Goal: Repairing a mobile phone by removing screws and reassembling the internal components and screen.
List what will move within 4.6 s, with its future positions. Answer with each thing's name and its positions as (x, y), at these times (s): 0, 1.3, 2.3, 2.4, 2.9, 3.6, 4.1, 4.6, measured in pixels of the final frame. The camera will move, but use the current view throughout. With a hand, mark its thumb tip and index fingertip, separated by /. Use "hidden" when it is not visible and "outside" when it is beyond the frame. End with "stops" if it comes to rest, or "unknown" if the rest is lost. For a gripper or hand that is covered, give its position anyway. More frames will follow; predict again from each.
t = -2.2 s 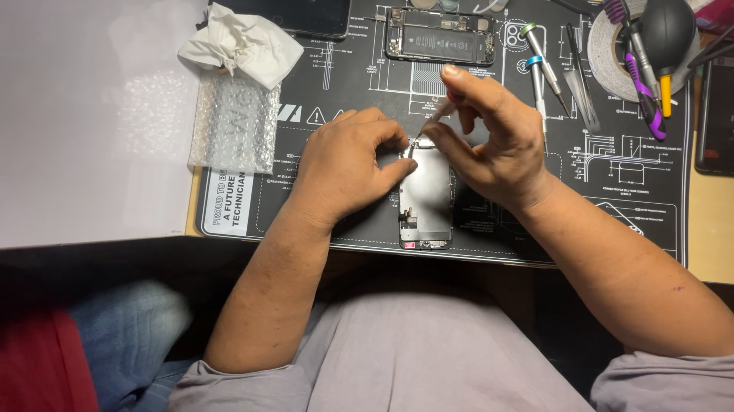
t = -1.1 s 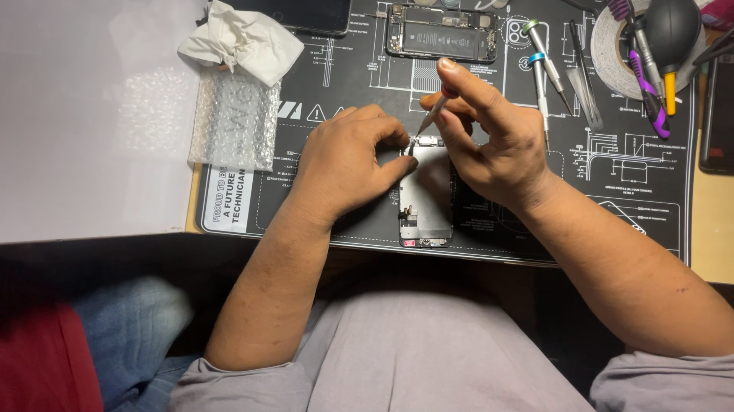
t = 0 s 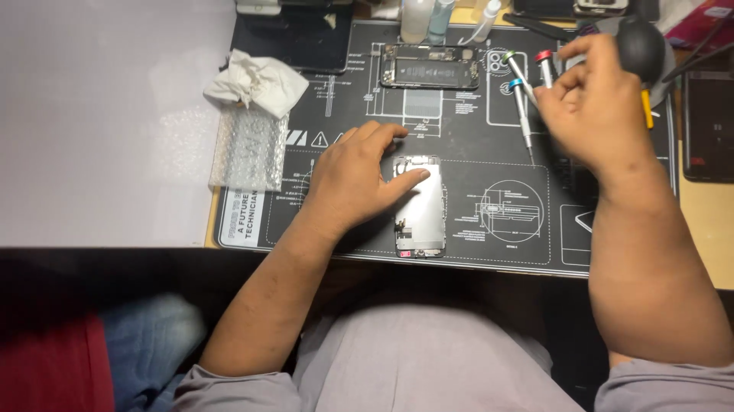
red-capped precision screwdriver: (547, 76) (511, 108) stops
phone body with battery: (430, 68) (416, 65) (318, 82) (322, 83) (432, 109) (590, 30) (519, 66) (423, 150)
phone screen assembly: (420, 206) (420, 206) (420, 206) (420, 206) (420, 206) (419, 213) (367, 93) (348, 49)
left hand: (425, 176)/(404, 137) (392, 58)/(390, 56) (301, 45)/(301, 64) (303, 45)/(301, 67) (422, 94)/(417, 79) (429, 228)/(421, 157) (349, 70)/(341, 47) (347, 51)/(353, 62)
right hand: (544, 93)/(567, 59) (457, 139)/(457, 126) (434, 50)/(426, 32) (451, 59)/(445, 49) (444, 146)/(446, 76) (570, 60)/outside (517, 112)/(540, 42) (422, 185)/(439, 128)

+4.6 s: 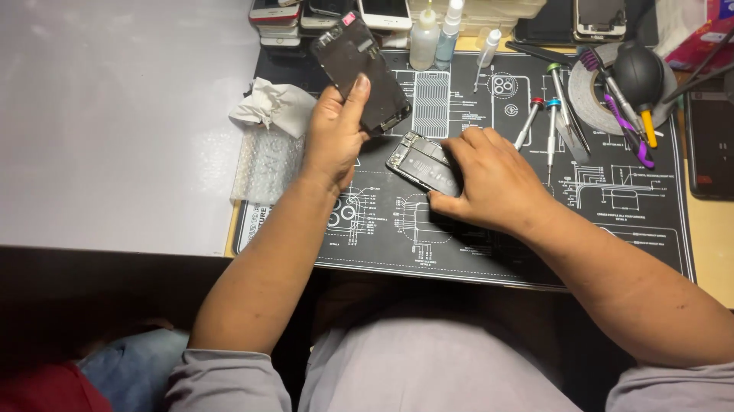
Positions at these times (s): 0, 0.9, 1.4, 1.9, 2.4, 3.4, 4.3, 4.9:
phone screen assembly: (361, 76) (398, 86) (406, 90) (412, 91) (416, 92) (414, 94) (417, 106) (435, 130)
left hand: (361, 78)/(366, 87) (397, 133)/(388, 120) (398, 134)/(387, 118) (400, 135)/(392, 116) (398, 135)/(389, 120) (396, 137)/(389, 120) (392, 142)/(388, 147) (391, 141)/(424, 123)
right hand: (431, 200)/(448, 146) (436, 132)/(411, 107) (437, 138)/(429, 132) (434, 142)/(429, 135) (436, 145)/(426, 137) (412, 144)/(436, 148) (429, 147)/(424, 135) (488, 147)/(501, 131)

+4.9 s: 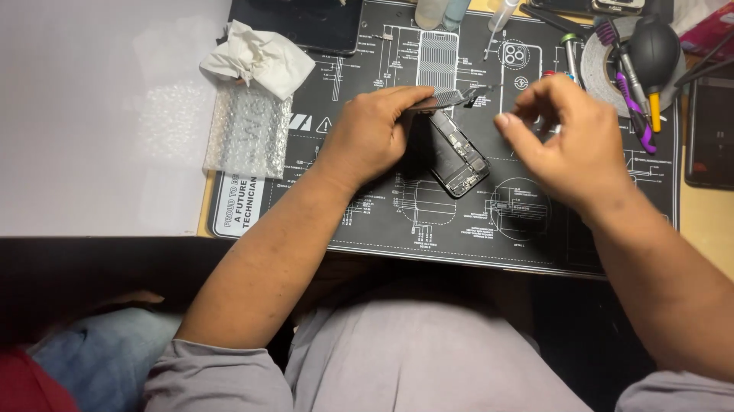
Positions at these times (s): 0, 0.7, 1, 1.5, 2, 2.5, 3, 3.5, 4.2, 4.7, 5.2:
phone body with battery: (450, 154) (450, 171) stops
phone screen assembly: (445, 101) (471, 106) (466, 117) (460, 119) stops
left hand: (396, 111)/(435, 92) (421, 118)/(437, 100) stops
right hand: (503, 124)/(518, 106) (478, 201)/(500, 159) (497, 192)/(508, 161) (488, 169)/(482, 146) (493, 164)/(480, 144) (496, 163)/(476, 141) (506, 159)/(477, 137) (510, 166)/(483, 138) (495, 163)/(477, 147) (497, 168)/(477, 151) (499, 168)/(477, 143)

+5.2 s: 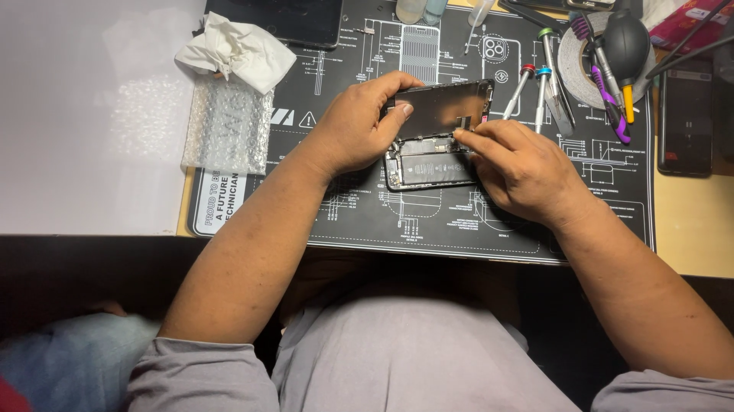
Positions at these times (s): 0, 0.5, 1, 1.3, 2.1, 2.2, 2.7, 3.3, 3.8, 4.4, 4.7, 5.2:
phone screen assembly: (443, 109) (441, 109) (442, 110) (441, 110) (444, 112) (444, 113) (446, 111) (445, 112) (445, 113) (449, 115) (448, 120) (446, 156)
left hand: (405, 108)/(420, 89) (405, 108)/(418, 90) (405, 108)/(419, 91) (404, 108)/(419, 89) (406, 112)/(421, 92) (406, 112)/(421, 93) (406, 110)/(423, 92) (407, 109)/(422, 92) (407, 110)/(423, 94) (407, 115)/(421, 98) (412, 121)/(416, 110) (393, 181)/(403, 161)
right hand: (483, 159)/(461, 134) (477, 157)/(460, 140) (479, 158)/(460, 141) (480, 158)/(459, 142) (467, 156)/(457, 144) (470, 167)/(458, 147) (485, 174)/(464, 148) (490, 160)/(461, 144) (486, 160)/(458, 145) (480, 167)/(457, 153) (488, 171)/(457, 147) (486, 177)/(496, 137)

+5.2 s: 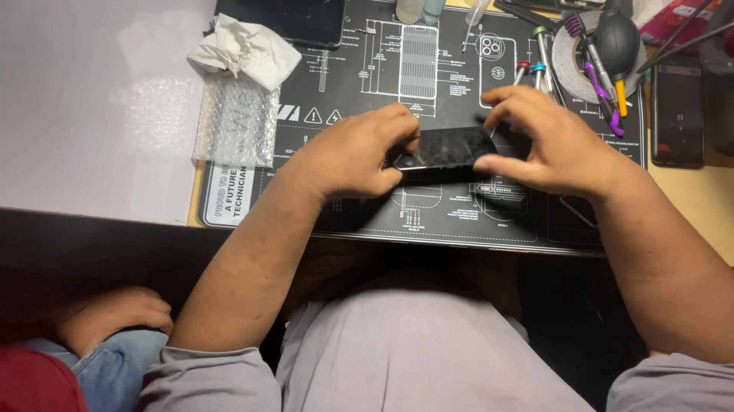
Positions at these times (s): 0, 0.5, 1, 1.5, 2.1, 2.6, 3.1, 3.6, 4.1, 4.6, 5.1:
phone body with battery: (443, 167) (443, 167) (443, 167) (443, 167) (437, 163) (442, 158) (453, 37) (442, 46) (452, 52) stops
phone screen assembly: (445, 149) (439, 154) (439, 155) (438, 156) (437, 156) (441, 153) (448, 35) (436, 49) (445, 55) stops
left hand: (394, 173)/(404, 154) (392, 191)/(415, 111) (395, 190)/(404, 105) (395, 188)/(401, 118) (390, 184)/(400, 123) (396, 179)/(413, 124) outside outside outside (411, 11)/outside (410, 4)/outside
right hand: (483, 168)/(493, 131) (467, 185)/(437, 146) (464, 186)/(432, 148) (456, 188)/(430, 151) (450, 185)/(429, 149) (449, 185)/(445, 142) (435, 96)/(463, 25) (431, 101)/(444, 35) (433, 107)/(446, 38) (435, 104)/(448, 37) (438, 102)/(447, 34)

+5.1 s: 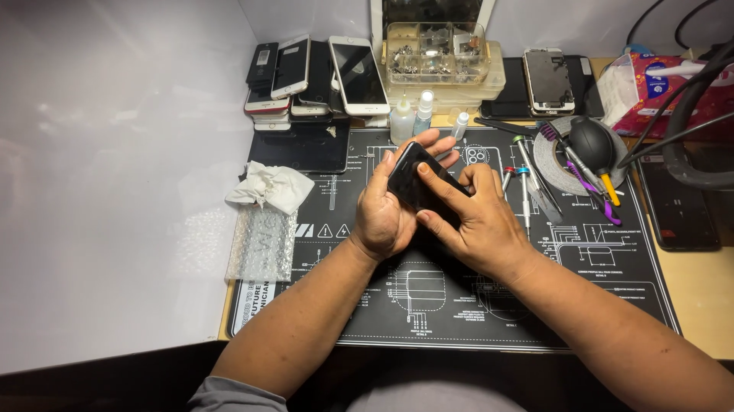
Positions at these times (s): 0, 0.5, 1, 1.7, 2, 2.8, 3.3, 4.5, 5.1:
phone body with battery: (425, 185) (442, 183) (447, 192) (442, 195) (441, 195) (455, 199) (439, 175) (455, 201) (456, 201)
phone screen assembly: (425, 182) (442, 178) (447, 189) (442, 192) (441, 191) (455, 197) (439, 173) (455, 199) (456, 198)
left hand: (388, 152)/(432, 131) (411, 153)/(432, 142) (419, 189)/(432, 172) (407, 200)/(419, 183) (420, 198)/(430, 183) (442, 205)/(451, 193) (440, 191)/(432, 166) (429, 203)/(443, 189) (428, 211)/(444, 197)
right hand: (425, 216)/(424, 165) (454, 195)/(435, 163) (470, 194)/(462, 156) (486, 197)/(472, 189) (473, 191)/(464, 186) (451, 201)/(466, 203) (468, 174)/(467, 169) unknown

